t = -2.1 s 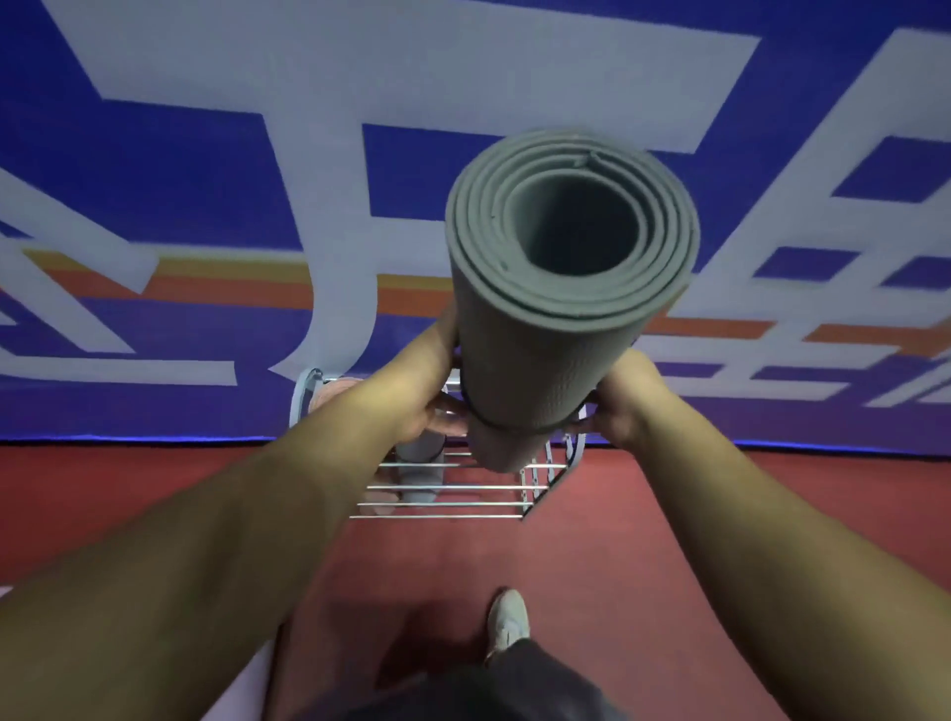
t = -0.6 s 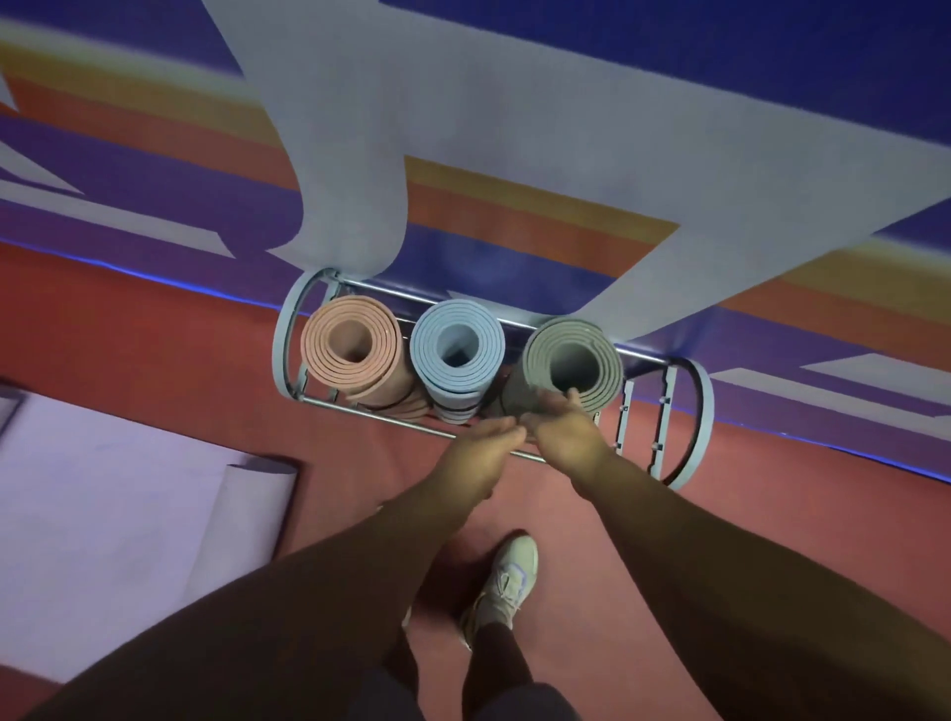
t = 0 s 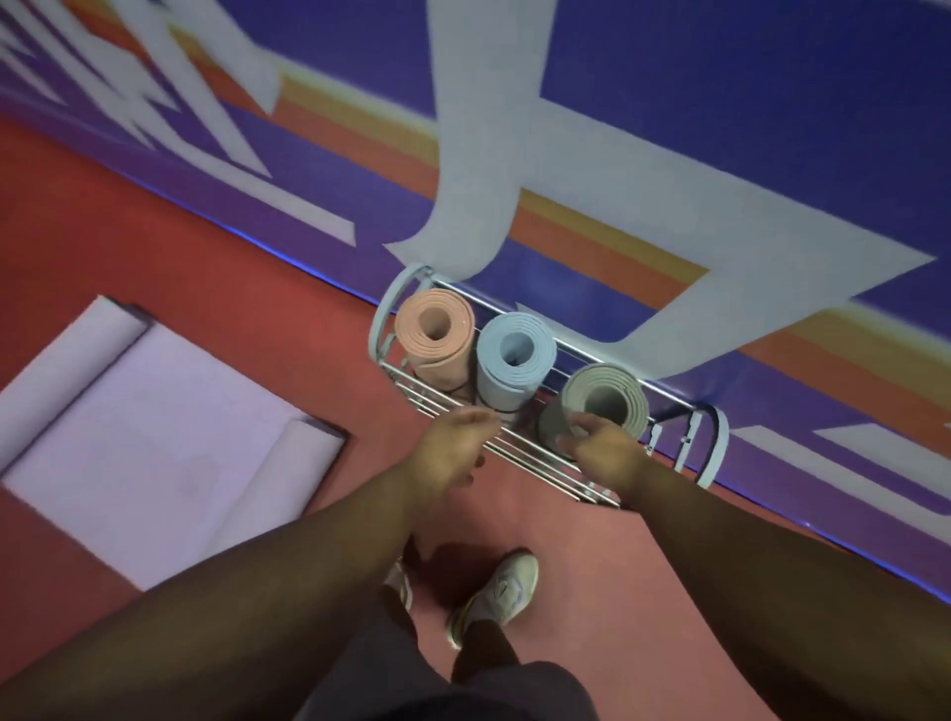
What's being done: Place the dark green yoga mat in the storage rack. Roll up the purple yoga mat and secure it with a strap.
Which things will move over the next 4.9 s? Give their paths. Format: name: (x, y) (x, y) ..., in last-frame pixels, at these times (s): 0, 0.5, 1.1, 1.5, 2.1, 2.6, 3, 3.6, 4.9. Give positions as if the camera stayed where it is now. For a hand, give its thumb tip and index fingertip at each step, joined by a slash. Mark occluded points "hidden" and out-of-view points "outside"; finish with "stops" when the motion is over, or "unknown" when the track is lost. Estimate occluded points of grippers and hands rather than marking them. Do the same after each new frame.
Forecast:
purple yoga mat: (156, 446) (156, 446) (156, 446) (156, 446) (156, 446) (156, 446) (160, 458) (158, 438) (179, 408)
left hand: (501, 416)/(501, 415) (158, 534)/(177, 518) outside outside outside outside (94, 585)/(113, 580) (49, 495)/(66, 478) (8, 422)/(14, 389)
right hand: (559, 441)/(559, 425) (322, 507)/(317, 499) outside outside outside (29, 621)/(75, 596) (168, 615)/(204, 608) (77, 520)/(100, 506) (47, 487)/(50, 454)

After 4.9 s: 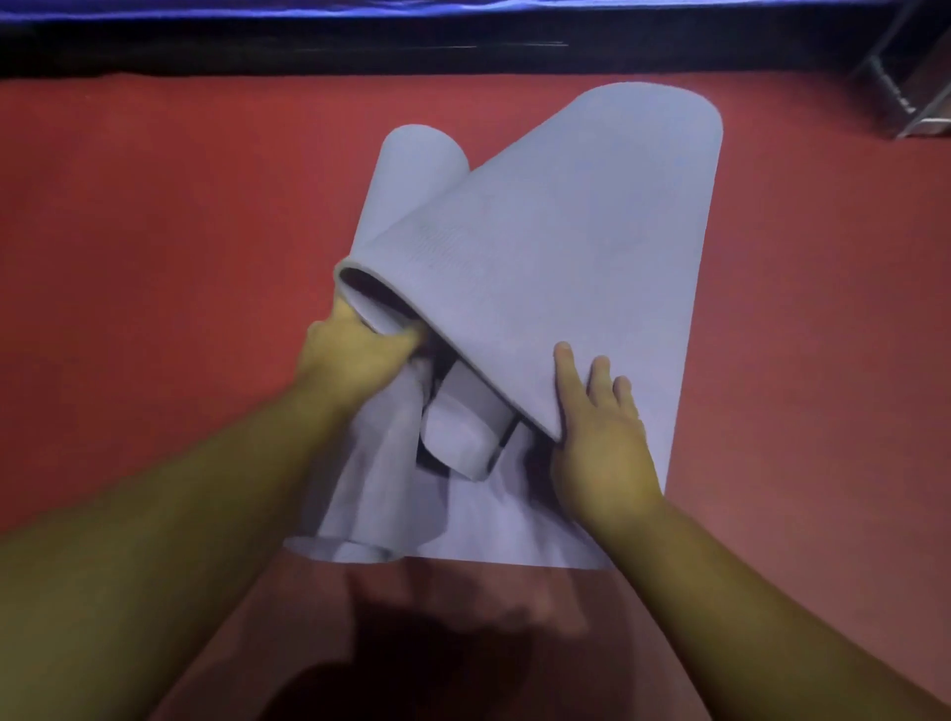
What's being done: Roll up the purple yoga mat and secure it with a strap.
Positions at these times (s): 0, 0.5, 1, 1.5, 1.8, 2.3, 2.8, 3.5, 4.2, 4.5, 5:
purple yoga mat: (513, 334) (470, 324) (409, 362) (433, 341) (445, 359) (474, 376) (453, 418) (440, 474) (414, 504) (418, 496) (461, 544)
left hand: (429, 318)/(358, 282) (338, 335)/(321, 320) (459, 511)/(408, 498) (444, 503)/(369, 445) (359, 591)/(413, 453) (430, 658)/(443, 515) outside/(352, 713) outside unknown
right hand: (577, 443)/(571, 342) (564, 395)/(519, 286) (605, 376)/(621, 329) (537, 447)/(570, 348) (486, 584)/(515, 447) (607, 613)/(571, 487) outside outside unknown

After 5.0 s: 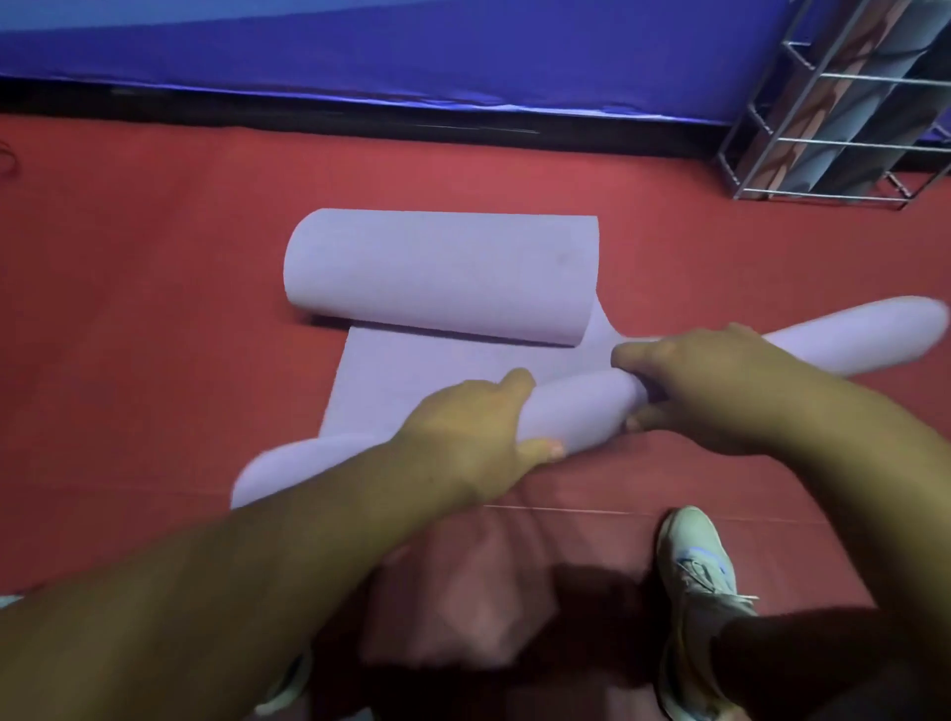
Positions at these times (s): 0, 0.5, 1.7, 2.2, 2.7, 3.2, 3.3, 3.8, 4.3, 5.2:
purple yoga mat: (483, 349) (487, 344) (491, 342) (491, 358) (501, 351) (492, 359) (491, 360) (484, 370) stops
left hand: (556, 443)/(514, 407) (522, 421)/(517, 390) (503, 430)/(478, 399) (532, 421)/(501, 418) (533, 427)/(477, 395) (522, 460)/(493, 409) (519, 463)/(499, 423) (511, 519)/(499, 499) (508, 482)/(492, 451) (494, 495)/(488, 475)
right hand: (615, 413)/(636, 376) (553, 417)/(549, 364) (592, 404)/(568, 384) (575, 416)/(558, 409) (559, 404)/(571, 406) (525, 453)/(557, 442) (518, 460)/(552, 448) (524, 476)/(540, 462) (514, 475)/(545, 460) (525, 493)/(534, 449)

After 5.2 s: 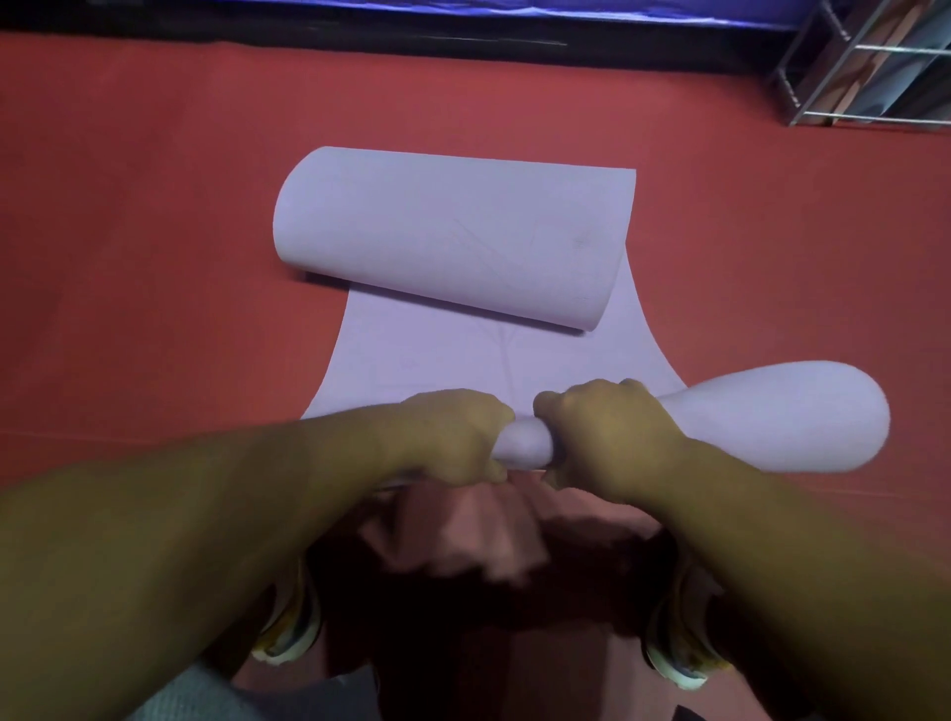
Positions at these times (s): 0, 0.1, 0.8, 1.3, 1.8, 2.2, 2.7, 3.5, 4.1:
purple yoga mat: (493, 327) (493, 326) (492, 329) (488, 329) (491, 336) (482, 342) (481, 343) (478, 363) (474, 374)
left hand: (504, 474)/(497, 450) (495, 482)/(495, 466) (475, 471)/(489, 450) (506, 462)/(503, 405) (502, 466)/(497, 400) (492, 479)/(491, 418) (474, 472)/(475, 413) (448, 502)/(463, 460) (472, 510)/(479, 452)
right hand: (539, 472)/(550, 425) (539, 481)/(538, 418) (544, 470)/(548, 432) (535, 473)/(537, 410) (531, 474)/(537, 434) (514, 470)/(531, 424) (522, 475)/(529, 405) (517, 501)/(516, 440) (520, 516)/(511, 441)

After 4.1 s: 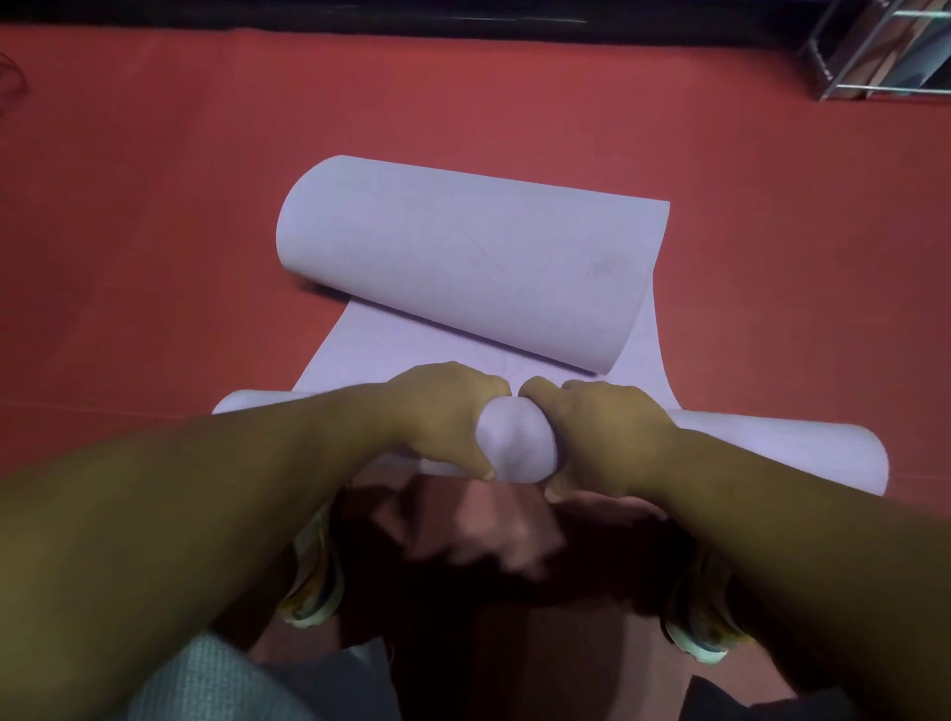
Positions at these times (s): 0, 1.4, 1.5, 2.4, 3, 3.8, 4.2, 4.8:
purple yoga mat: (498, 342) (499, 379) (501, 377) (494, 367) (464, 367) (500, 361) (493, 373) (477, 380)
left hand: (496, 474)/(502, 419) (487, 463)/(465, 453) (486, 476)/(464, 466) (489, 406)/(463, 363) (478, 419)/(456, 363) (473, 364)/(429, 365) (479, 382)/(441, 375) (509, 454)/(443, 432)
right hand: (542, 482)/(534, 408) (593, 483)/(565, 423) (583, 463)/(553, 414) (501, 399)/(504, 343) (504, 404)/(517, 374) (554, 370)/(561, 371) (519, 392)/(545, 403) (510, 414)/(552, 441)

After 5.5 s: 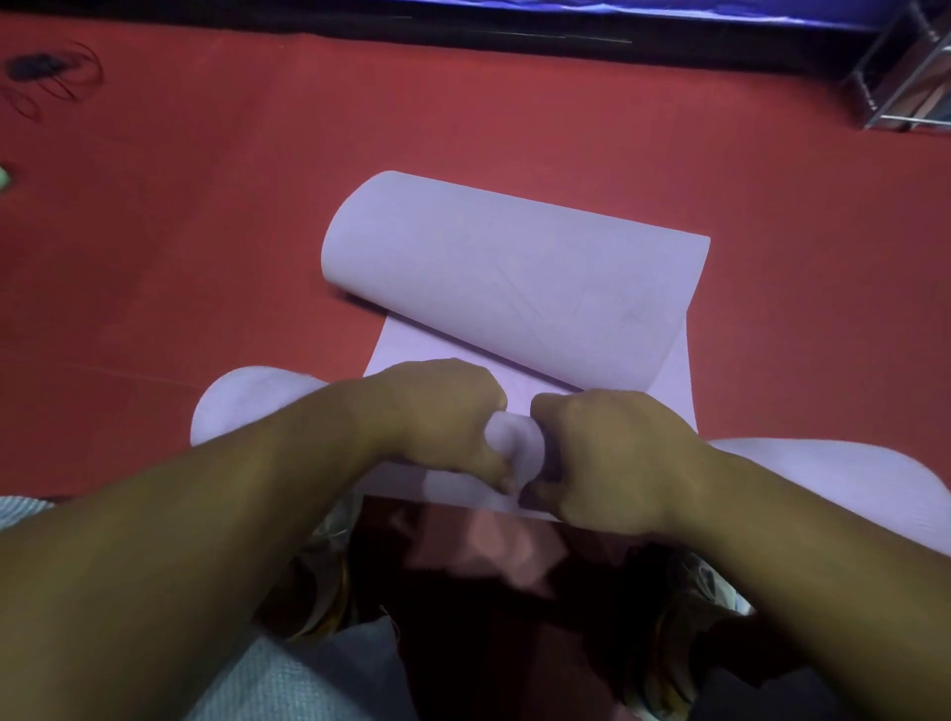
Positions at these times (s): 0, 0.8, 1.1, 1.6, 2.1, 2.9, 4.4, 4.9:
left hand: (516, 487)/(470, 443) (507, 484)/(489, 467) (517, 492)/(517, 471) (502, 488)/(501, 482) (505, 478)/(505, 419) (527, 477)/(504, 429) (540, 517)/(539, 437) (525, 510)/(535, 434)
right hand: (519, 483)/(551, 443) (522, 470)/(554, 436) (512, 491)/(558, 476) (500, 486)/(533, 436) (514, 470)/(566, 445) (525, 490)/(553, 428) (569, 512)/(578, 464) (551, 509)/(562, 461)

